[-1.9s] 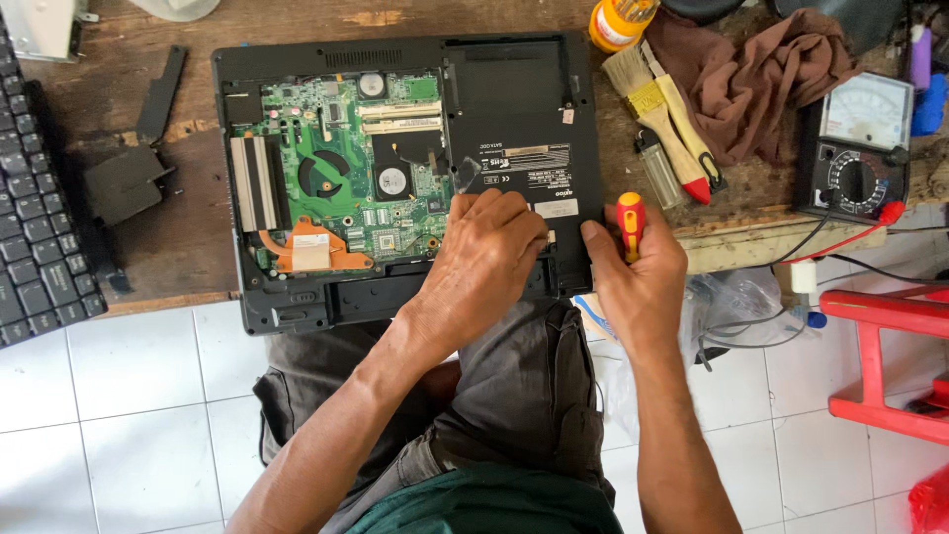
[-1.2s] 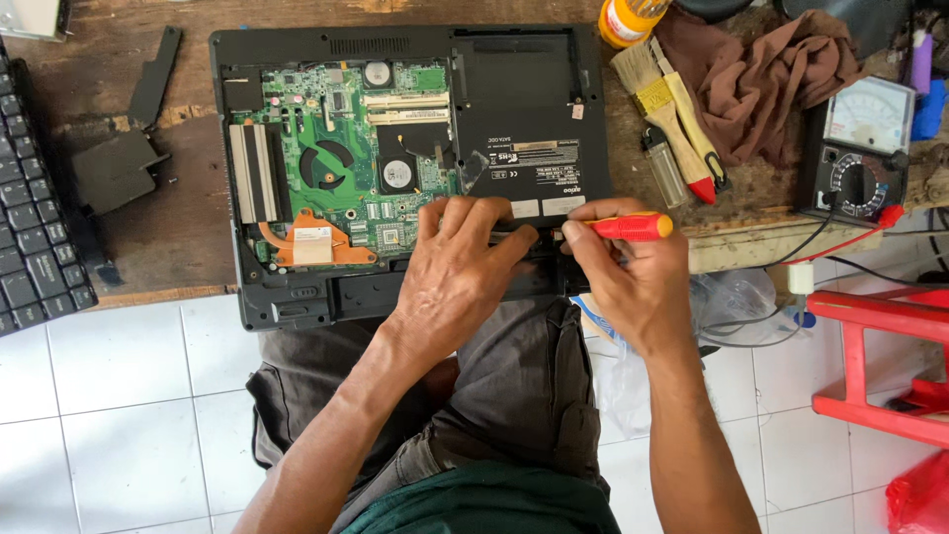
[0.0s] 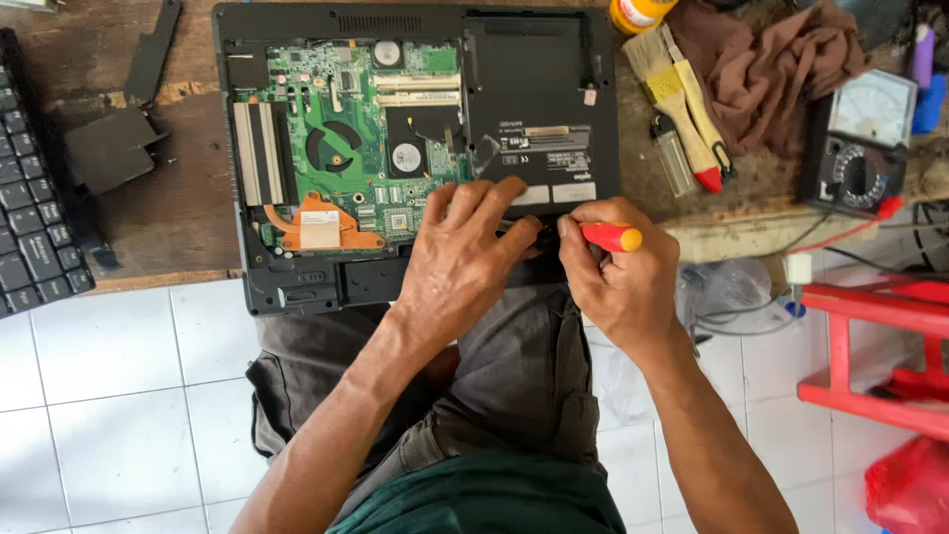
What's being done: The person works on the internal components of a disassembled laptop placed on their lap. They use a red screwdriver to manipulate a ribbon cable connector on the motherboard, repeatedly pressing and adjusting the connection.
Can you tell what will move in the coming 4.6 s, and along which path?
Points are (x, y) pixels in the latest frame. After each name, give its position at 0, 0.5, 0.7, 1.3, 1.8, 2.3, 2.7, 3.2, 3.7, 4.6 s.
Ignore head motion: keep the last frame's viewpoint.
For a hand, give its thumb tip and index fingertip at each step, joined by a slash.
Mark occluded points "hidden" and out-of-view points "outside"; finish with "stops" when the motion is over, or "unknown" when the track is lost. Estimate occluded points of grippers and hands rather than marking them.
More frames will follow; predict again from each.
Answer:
red and yellow screwdriver: (605, 236) (576, 256) (543, 263) (532, 283) (532, 282) (513, 280) (539, 292) (529, 281) (634, 246) (578, 205)
left hand: (534, 245)/(528, 228) (498, 241)/(498, 232) (485, 245)/(505, 236) (493, 247)/(512, 233) (476, 243)/(504, 233) (481, 254)/(504, 238) (482, 245)/(509, 231) (479, 251)/(508, 230) (494, 253)/(519, 239) (470, 245)/(497, 228)
right hand: (569, 214)/(567, 221) (566, 236)/(558, 223) (556, 243)/(538, 227) (568, 273)/(542, 232) (573, 271)/(542, 232) (548, 268)/(520, 229) (568, 282)/(551, 240) (559, 281)/(547, 231) (610, 242)/(623, 233) (547, 222)/(587, 214)

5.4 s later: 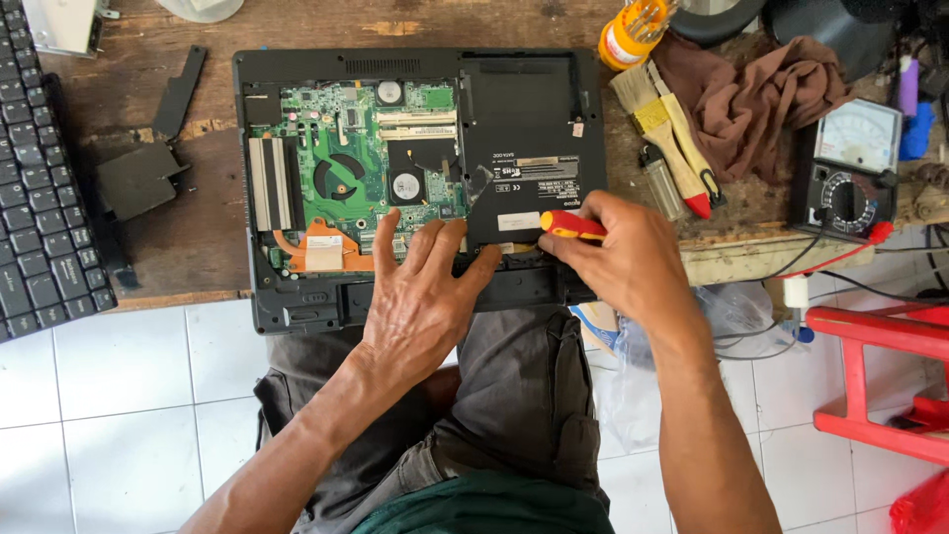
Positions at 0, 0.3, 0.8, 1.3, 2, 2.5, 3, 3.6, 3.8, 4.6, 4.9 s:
red and yellow screwdriver: (575, 225) (561, 243) (561, 226) (647, 176) (638, 197) (639, 187) (638, 187) (663, 212) (568, 269) (578, 238) (568, 234)
narrow black plastic cover strip: (179, 93) (179, 93) (179, 93) (179, 93) (159, 90) (527, 259) (530, 258) (451, 260) (517, 248) (542, 242) (527, 266)
left hand: (467, 269)/(491, 254) (465, 274)/(496, 259) (482, 265)/(498, 235) (212, 141)/(195, 103) (150, 111)/(124, 81) (493, 256)/(515, 241) (501, 263)/(522, 253) (471, 244)/(472, 233) (504, 279)/(520, 269) (498, 277)/(500, 215) (506, 270)/(516, 244)
right hand: (550, 239)/(579, 236) (549, 251)/(574, 243) (546, 239)/(578, 238) (626, 156)/(638, 195) (619, 171)/(638, 219) (622, 162)/(633, 196) (621, 163)/(631, 197) (642, 193)/(640, 218) (522, 272)/(525, 272) (567, 260)/(555, 244) (553, 259)/(547, 252)

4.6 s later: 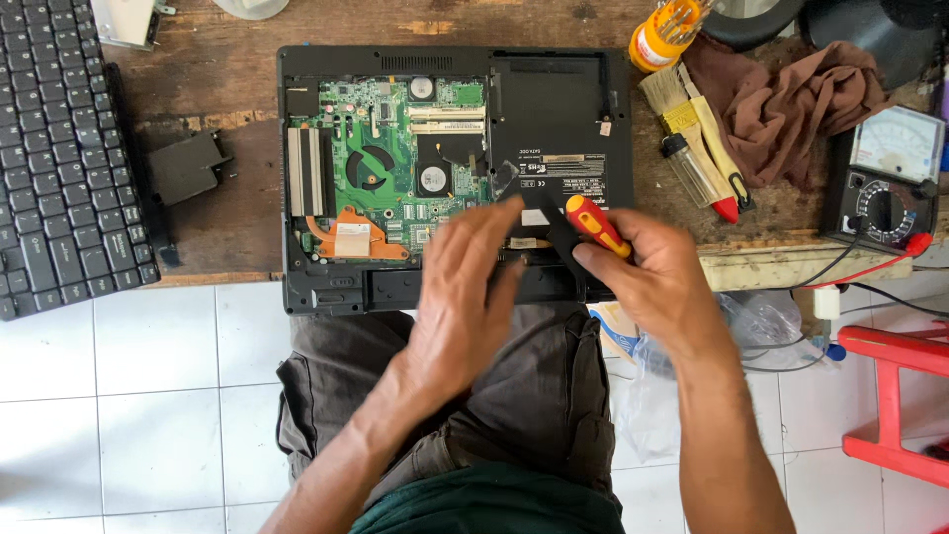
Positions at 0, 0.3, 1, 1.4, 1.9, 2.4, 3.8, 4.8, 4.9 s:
red and yellow screwdriver: (598, 227) (587, 223) (646, 219) (617, 228) (596, 229) (599, 232) (558, 241) (524, 235) (521, 233)
narrow black plastic cover strip: (562, 230) (546, 252) (555, 241) (557, 242) (550, 243) (551, 239) (528, 247) (504, 243) (501, 244)
left hand: (517, 261)/(522, 198) (525, 255)/(536, 230) (522, 251)/(525, 232) (524, 250)/(530, 233) (519, 256)/(526, 240) (518, 251)/(525, 242) (500, 256)/(509, 247) (482, 256)/(495, 247) (482, 255)/(490, 249)
right hand: (586, 249)/(575, 232) (572, 246)/(566, 240) (613, 231)/(619, 212) (592, 240)/(607, 227) (574, 238)/(603, 230) (582, 238)/(597, 231) (541, 252)/(567, 239) (502, 248)/(534, 231) (500, 246)/(532, 229)

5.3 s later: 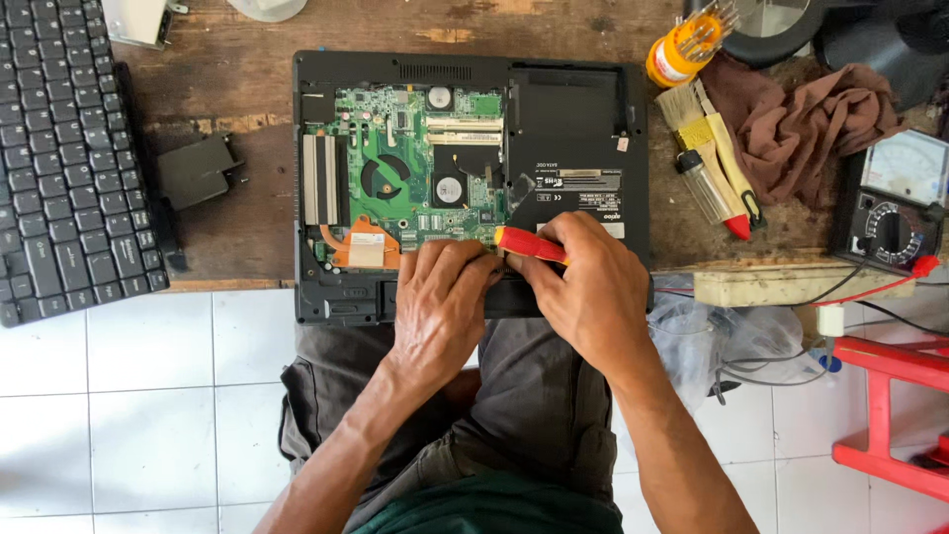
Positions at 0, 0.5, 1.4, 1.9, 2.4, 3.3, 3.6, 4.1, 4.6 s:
red and yellow screwdriver: (532, 246) (543, 259) (545, 256) (546, 252) (543, 247) (623, 287) (621, 283) (598, 293) (612, 290)
narrow black plastic cover strip: (516, 263) (527, 261) (527, 271) (529, 266) (530, 266) (575, 261) (575, 261) (567, 262) (559, 260)
left hand: (494, 269)/(498, 264) (483, 276)/(503, 272) (485, 278)/(503, 280) (486, 277)/(509, 269) (491, 283)/(519, 265) (543, 270)/(554, 262) (542, 269)/(557, 263) (523, 298)/(551, 272) (517, 303)/(526, 274)
right hand: (516, 259)/(543, 244) (528, 269)/(541, 251) (525, 266)/(540, 246) (525, 264)/(546, 251) (524, 264)/(541, 241) (608, 274)/(609, 266) (597, 274)/(603, 264) (585, 281)/(602, 245) (591, 276)/(594, 250)

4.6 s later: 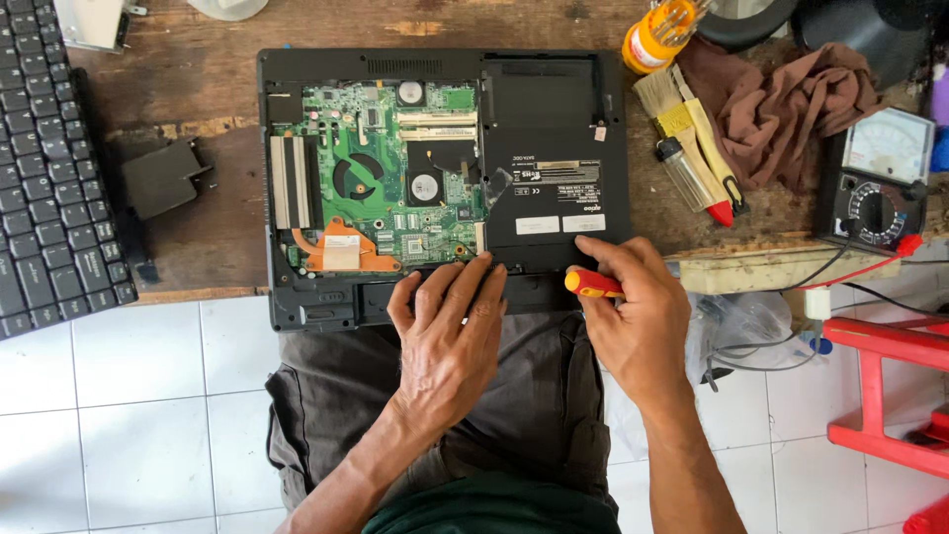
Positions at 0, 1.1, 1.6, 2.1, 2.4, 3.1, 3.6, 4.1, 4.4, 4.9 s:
red and yellow screwdriver: (595, 283) (625, 253) (636, 259) (587, 278) (588, 274) (650, 247) (625, 250) (619, 246) (616, 246) (624, 246)
narrow black plastic cover strip: (540, 255) (560, 248) (542, 255) stops
left hand: (498, 300)/(506, 271) (559, 297)/(567, 246) (490, 270)/(483, 246) (478, 283)/(491, 258) (482, 282)/(492, 257) (517, 265)/(494, 223) (539, 267)/(508, 186) (544, 269)/(509, 181) (543, 271)/(509, 174) (513, 279)/(492, 239)
right hand: (573, 270)/(575, 243) (573, 257)/(633, 238) (594, 260)/(635, 239) (573, 270)/(570, 244) (563, 264)/(567, 241) (616, 244)/(637, 232) (570, 255)/(631, 237) (561, 245)/(630, 235) (564, 245)/(630, 235) (573, 248)/(631, 236)

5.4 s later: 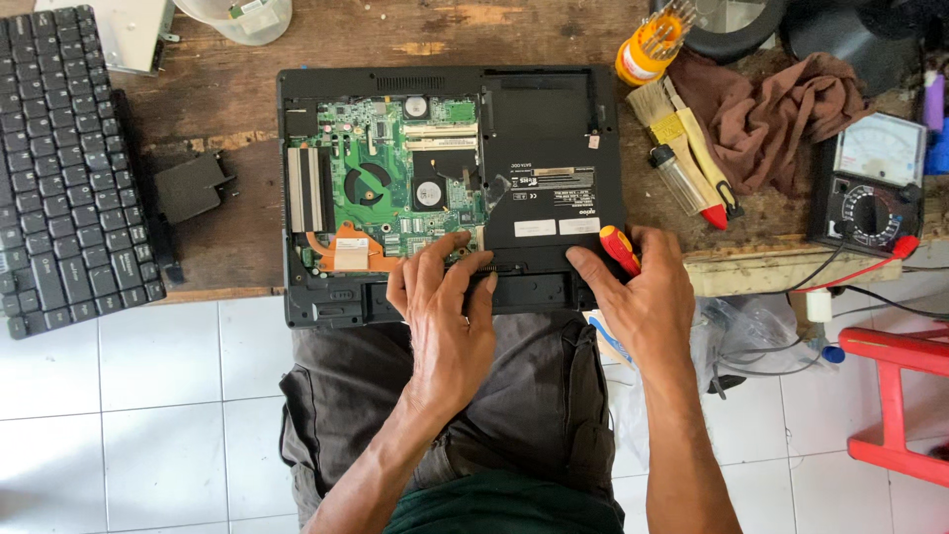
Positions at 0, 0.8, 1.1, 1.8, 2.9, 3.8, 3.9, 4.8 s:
red and yellow screwdriver: (620, 251) (576, 274) (577, 272) (581, 260) (579, 255) (572, 259) (572, 259) (629, 249)
left hand: (496, 276)/(489, 260) (490, 261)/(491, 255) (501, 265)/(490, 253) (503, 257)/(494, 253) (507, 262)/(485, 254) (473, 266)/(485, 258) (474, 267)/(485, 248) (527, 304)/(561, 254)
right hand: (571, 250)/(626, 239) (557, 267)/(563, 243) (555, 264)/(561, 244) (564, 255)/(561, 241) (560, 251)/(566, 243) (560, 253)/(567, 253) (561, 251)/(567, 253) (580, 244)/(643, 215)

